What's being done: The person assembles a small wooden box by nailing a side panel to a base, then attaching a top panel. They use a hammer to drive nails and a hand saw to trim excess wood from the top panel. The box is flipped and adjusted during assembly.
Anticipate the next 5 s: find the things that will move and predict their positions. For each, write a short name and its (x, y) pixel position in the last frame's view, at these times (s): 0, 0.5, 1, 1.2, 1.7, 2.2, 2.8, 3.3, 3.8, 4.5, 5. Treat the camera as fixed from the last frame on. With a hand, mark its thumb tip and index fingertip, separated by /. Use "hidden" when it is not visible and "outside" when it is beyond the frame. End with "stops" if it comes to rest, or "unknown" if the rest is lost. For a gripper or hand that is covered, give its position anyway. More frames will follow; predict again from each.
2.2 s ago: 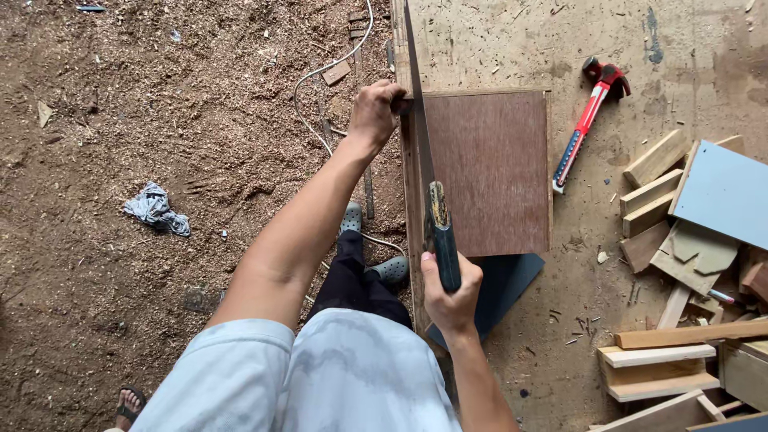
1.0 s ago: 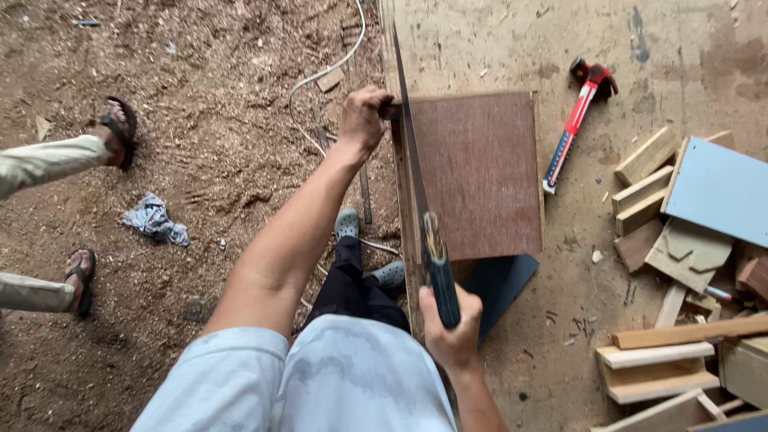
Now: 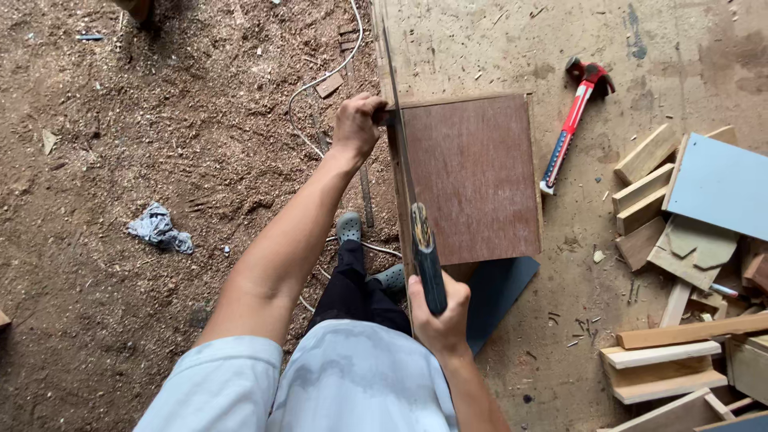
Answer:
hand saw with black and yellow handle: (408, 174) (414, 193) (535, 175) (626, 204) (621, 194) stops
red claw hammer: (571, 124) (571, 124) (571, 124) (571, 124) (571, 124) (590, 89) (461, 55) (458, 74) (463, 48) (571, 112) (559, 180)
reddish-brown wooden box: (466, 179) (468, 180) (463, 190) (474, 195) (474, 191) (470, 185) (473, 182) (472, 188) stops
left hand: (385, 108)/(392, 108) (385, 112)/(393, 106) (426, 137)/(395, 105) (430, 135)/(398, 107) (432, 131)/(366, 119) (431, 143)/(394, 148) (431, 141)/(395, 146) (432, 140)/(398, 146) (433, 144)/(400, 149) (436, 144)/(401, 149) (433, 147)/(412, 148)
right hand: (417, 283)/(419, 300) (421, 295)/(423, 310) (511, 289)/(499, 302) (558, 258)/(560, 272) (575, 232)/(582, 234) (565, 147)/(567, 143) (506, 88)/(517, 77) (508, 95)/(514, 86) (511, 97)/(528, 93) (562, 144)/(566, 160) (547, 138)/(531, 158)

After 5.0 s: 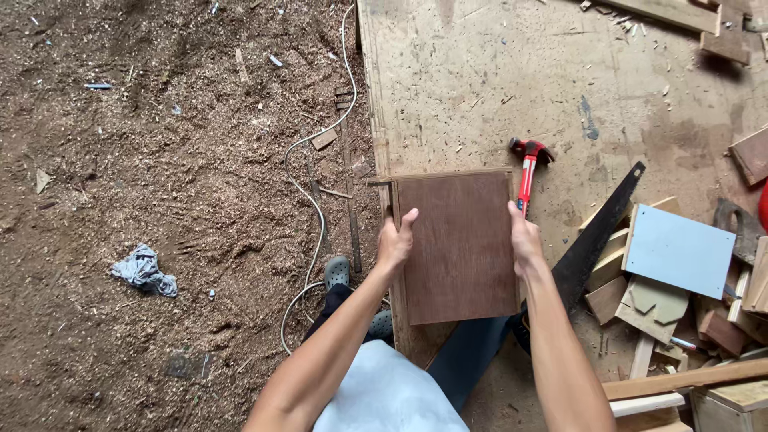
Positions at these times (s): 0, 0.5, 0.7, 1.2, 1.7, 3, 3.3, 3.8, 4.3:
hand saw with black and yellow handle: (577, 259) (577, 259) (577, 259) (577, 259) (577, 259) (591, 257) (457, 236) (419, 242) (409, 257)
reddish-brown wooden box: (455, 247) (481, 185) (481, 189) (483, 185) (487, 202) (482, 192) (484, 191) (489, 169) (486, 179)
left hand: (417, 208)/(398, 208) (407, 203)/(428, 196) (405, 205)/(424, 194) (413, 150)/(408, 145) (416, 157)/(417, 156) (396, 140)/(404, 166) (396, 139)/(407, 165) (402, 106)/(409, 131) (396, 113)/(408, 117)
right hand: (512, 204)/(500, 220) (589, 202)/(559, 187) (587, 211)/(554, 194) (564, 199)/(581, 198) (563, 231)/(562, 218) (538, 386)/(531, 385) (442, 366)/(443, 366) (406, 375)/(413, 384) (383, 379)/(392, 392)

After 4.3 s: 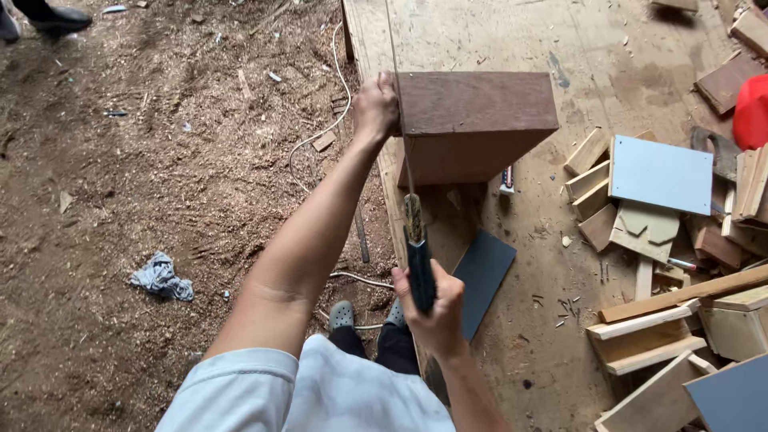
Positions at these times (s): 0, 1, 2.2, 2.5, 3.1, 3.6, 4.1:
hand saw with black and yellow handle: (408, 166) (419, 171) (422, 203) (422, 219) (427, 222) (432, 230) (450, 207)
left hand: (384, 70)/(394, 79) (395, 69)/(397, 104) (387, 80)/(392, 110) (384, 76)/(390, 102) (382, 71)/(398, 87) (384, 72)/(394, 96) (385, 68)/(392, 77)
right hand: (396, 269)/(406, 283) (410, 269)/(410, 285) (424, 310)/(426, 316) (432, 314)/(434, 297) (432, 328)/(434, 335) (437, 325)/(440, 340) (449, 321)/(447, 330)

